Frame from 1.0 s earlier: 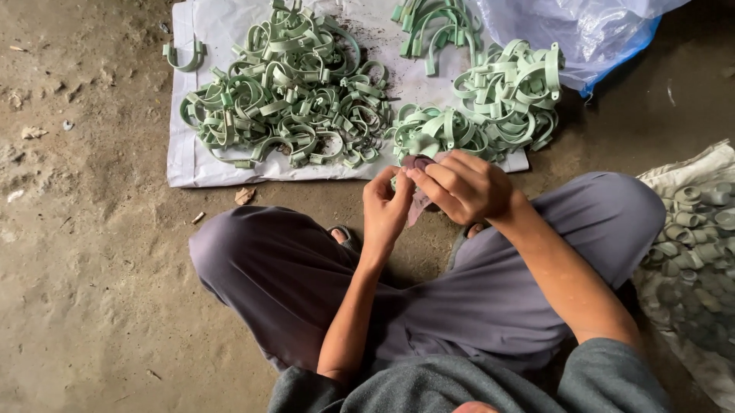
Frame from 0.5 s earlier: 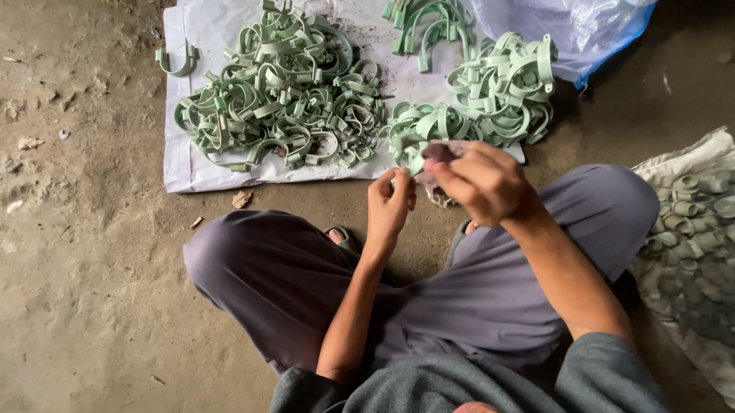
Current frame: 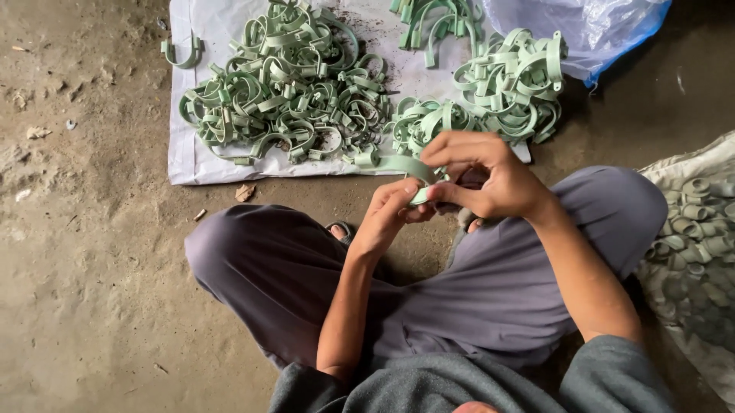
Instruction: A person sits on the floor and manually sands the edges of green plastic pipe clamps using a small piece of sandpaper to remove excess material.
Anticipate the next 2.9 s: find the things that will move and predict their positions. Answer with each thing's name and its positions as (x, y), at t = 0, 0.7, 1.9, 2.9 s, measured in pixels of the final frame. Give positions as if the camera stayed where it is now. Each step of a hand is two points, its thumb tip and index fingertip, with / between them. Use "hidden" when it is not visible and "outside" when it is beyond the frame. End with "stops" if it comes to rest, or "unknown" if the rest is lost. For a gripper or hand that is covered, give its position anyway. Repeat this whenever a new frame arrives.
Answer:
green plastic pipe clamp: (409, 168) (386, 176) (396, 169) (452, 102)
small purplish sandpaper piece: (462, 186) (429, 196) (433, 198) (458, 165)
left hand: (415, 181)/(425, 205) (375, 162)/(381, 170) (385, 168)/(391, 166) (463, 195)/(441, 136)
right hand: (421, 193)/(428, 177) (397, 203)/(388, 186) (407, 172)/(405, 173) (470, 90)/(480, 108)

